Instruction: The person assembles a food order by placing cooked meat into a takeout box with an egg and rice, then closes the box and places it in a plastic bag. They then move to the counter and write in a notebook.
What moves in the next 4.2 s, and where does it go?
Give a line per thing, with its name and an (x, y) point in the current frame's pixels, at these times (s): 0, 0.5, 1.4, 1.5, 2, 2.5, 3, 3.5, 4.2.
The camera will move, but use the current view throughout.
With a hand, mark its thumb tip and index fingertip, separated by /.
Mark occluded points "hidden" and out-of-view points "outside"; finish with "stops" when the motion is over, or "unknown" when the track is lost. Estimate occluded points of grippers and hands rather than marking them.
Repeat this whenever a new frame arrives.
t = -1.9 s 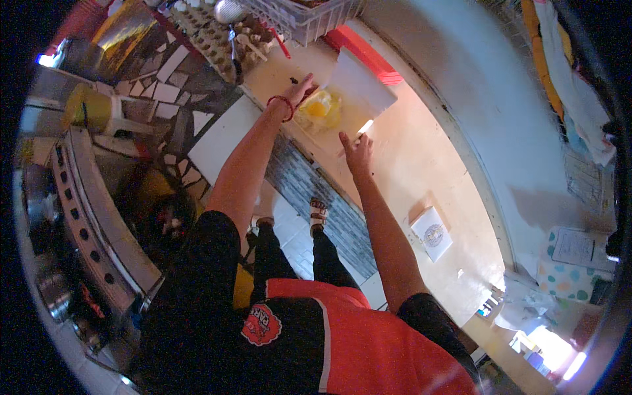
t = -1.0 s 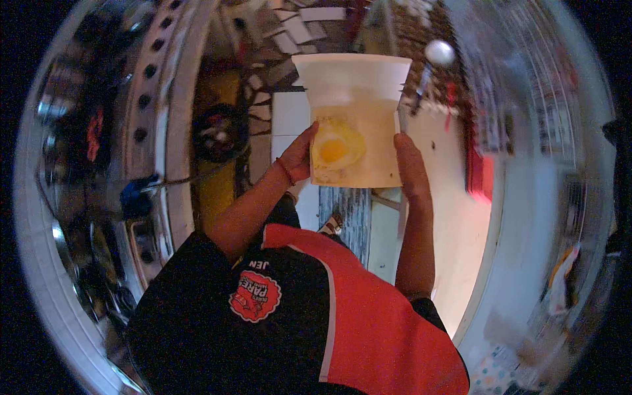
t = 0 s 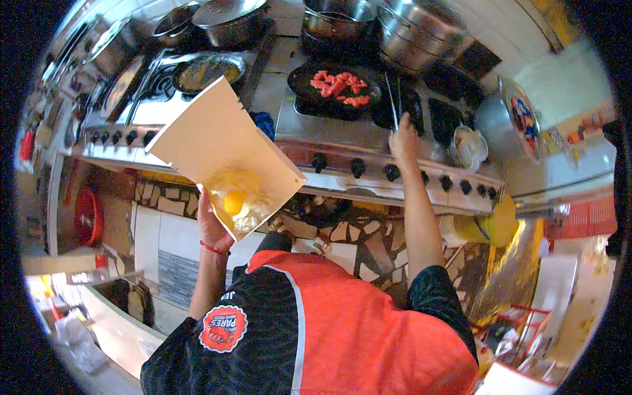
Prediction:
white paper takeout box with egg and rice: (231, 166) (230, 153) (258, 124) (256, 126) (248, 134) (257, 121) (268, 115) (251, 121) (242, 129)
metal tongs: (394, 102) (393, 106) (389, 97) (392, 99) (377, 108) (380, 101) (363, 103) (388, 104) (369, 94)
left hand: (205, 188)/(230, 174) (206, 180)/(234, 160) (236, 143)/(259, 126) (234, 147)/(258, 129) (225, 155)/(248, 138) (233, 141)/(255, 125) (244, 133)/(262, 117) (229, 142)/(253, 125) (220, 151)/(243, 134)
right hand: (393, 129)/(406, 114) (414, 121)/(412, 100) (425, 115)/(425, 106) (426, 116)/(428, 106) (410, 123)/(405, 107) (413, 120)/(411, 111) (409, 121)/(404, 108) (432, 127)/(428, 107) (396, 105)/(390, 92)

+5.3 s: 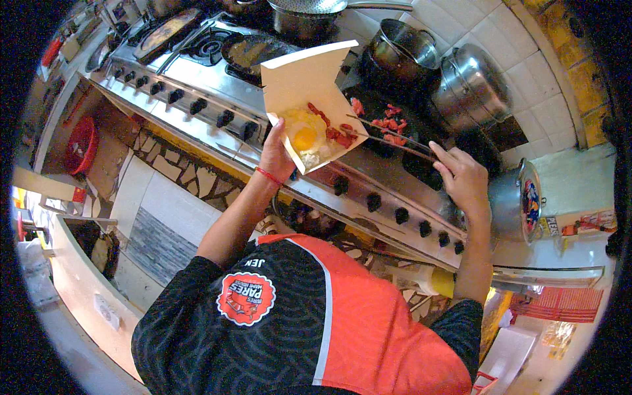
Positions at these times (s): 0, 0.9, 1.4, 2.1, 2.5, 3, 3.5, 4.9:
white paper takeout box with egg and rice: (311, 111) (289, 108) (300, 107) (315, 106) (305, 109) (297, 111) (285, 110) (322, 110)
metal tongs: (395, 137) (386, 131) (395, 139) (395, 136) (430, 152) (418, 133) (408, 144) (389, 142)
red cooked meat pieces: (386, 122) (390, 122) (388, 119) (386, 119) (389, 122) (328, 134) (317, 132) (345, 125)
left hand: (283, 118)/(303, 112) (262, 120)/(286, 114) unknown
right hand: (432, 165)/(430, 145) (404, 162)/(407, 154) (413, 167)/(418, 157) (417, 172)/(421, 158) (446, 187)/(453, 174) (436, 159)/(440, 150) (430, 172)/(431, 165) (418, 176)/(422, 160)

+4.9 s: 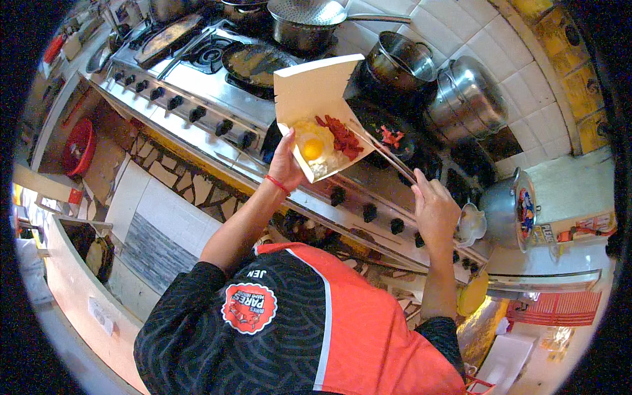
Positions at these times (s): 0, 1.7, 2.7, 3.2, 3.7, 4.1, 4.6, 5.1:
white paper takeout box with egg and rice: (320, 121) (313, 122) (313, 123) (301, 124) (292, 125) (309, 124) (312, 123) (305, 122)
metal tongs: (385, 154) (416, 150) (421, 160) (394, 148) (386, 158) (398, 151) (372, 160) (400, 140)
red cooked meat pieces: (342, 136) (335, 139) (336, 138) (327, 140) (320, 140) (330, 138) stops
left hand: (293, 129)/(312, 123) (284, 129)/(305, 125) (286, 132)/(309, 128) (274, 135)/(295, 130) (266, 137)/(286, 131) (281, 133)/(300, 128) (286, 132)/(305, 128) (276, 134)/(301, 130)
right hand: (413, 188)/(417, 172) (430, 180)/(433, 172) (442, 194)/(445, 184) (413, 175)/(417, 166) (409, 186)/(412, 176) (420, 184)/(422, 173) (405, 192)/(406, 176) (418, 165)/(422, 156)

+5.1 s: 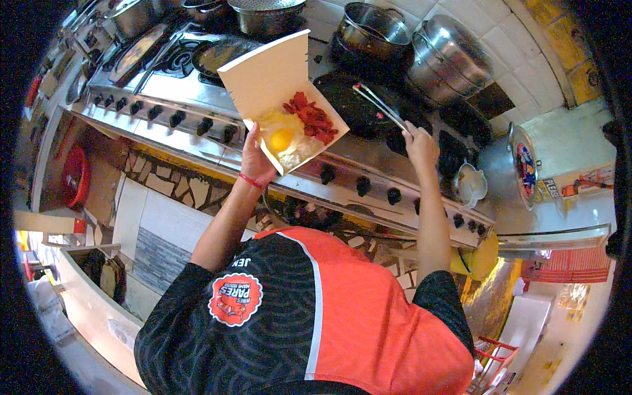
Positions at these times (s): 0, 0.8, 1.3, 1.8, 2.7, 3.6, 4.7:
white paper takeout box with egg and rice: (280, 106) (297, 105) (281, 102) (226, 220) (184, 358) (188, 369) (186, 356)
metal tongs: (383, 109) (399, 123) (399, 119) (415, 126) hidden hidden hidden
red cooked meat pieces: (313, 118) (321, 119) (310, 113) (259, 203) (180, 347) (180, 359) hidden
left hand: (253, 122)/(279, 114) (269, 116)/(291, 112) (257, 119)/(280, 112) (220, 251)/(230, 225) (202, 374)/(193, 358) (213, 362)/(214, 365) (187, 358)/(187, 363)
right hand: (406, 131)/(408, 122) (424, 159)/(425, 148) (419, 166)/(425, 150) (421, 157)/(434, 142) (157, 330)/(174, 333) (165, 366)/(167, 369) (171, 337)/(175, 350)

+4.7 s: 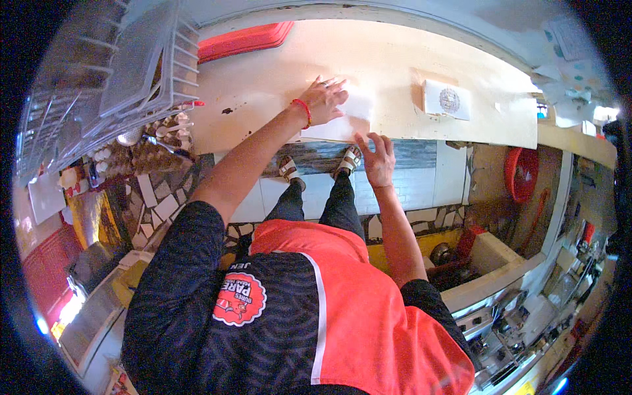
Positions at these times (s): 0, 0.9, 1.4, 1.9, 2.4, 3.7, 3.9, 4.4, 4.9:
white paper takeout box with egg and rice: (341, 118) (339, 109) (339, 109) (339, 109) (339, 109) (339, 109) (339, 109) (339, 109) (330, 106)
rubber band: hidden hidden hidden hidden hidden hidden (578, 109) (418, 179) hidden
left hand: (340, 114)/(339, 101) (325, 139)/(337, 107) stops
right hand: (367, 150)/(358, 134) (584, 103)/(595, 94) unknown

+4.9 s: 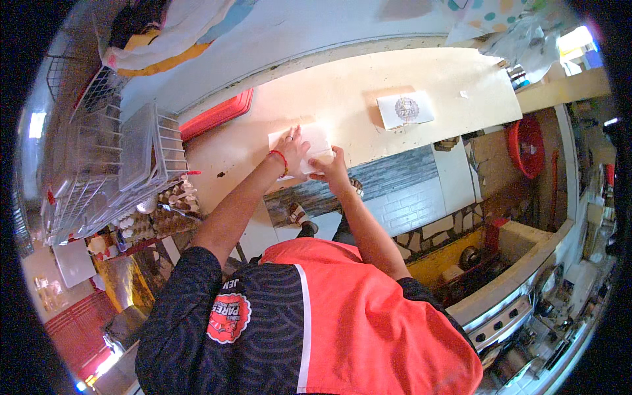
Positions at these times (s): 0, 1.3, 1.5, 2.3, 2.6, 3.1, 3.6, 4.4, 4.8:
white paper takeout box with egg and rice: (301, 151) (297, 148) (300, 150) (302, 140) stops
translucent plastic bag: hidden hidden hidden hidden hidden (526, 52) (518, 59) (526, 120) (499, 114)
left hand: (305, 177)/(305, 145) (297, 99)/(297, 98) (301, 99)/(303, 100) (272, 116)/(271, 116) (279, 123)/(276, 115) (432, 107)/(430, 102) (517, 116)/(519, 107) (516, 126)/(510, 127) (492, 126)/(479, 112)
right hand: (314, 157)/(327, 145) (312, 157)/(318, 131) (313, 160)/(319, 132) (317, 149)/(333, 127) (422, 105)/(436, 102) (522, 75)/(525, 82) (518, 92)/(513, 89) (536, 102)/(530, 104) (509, 93)/(505, 95)

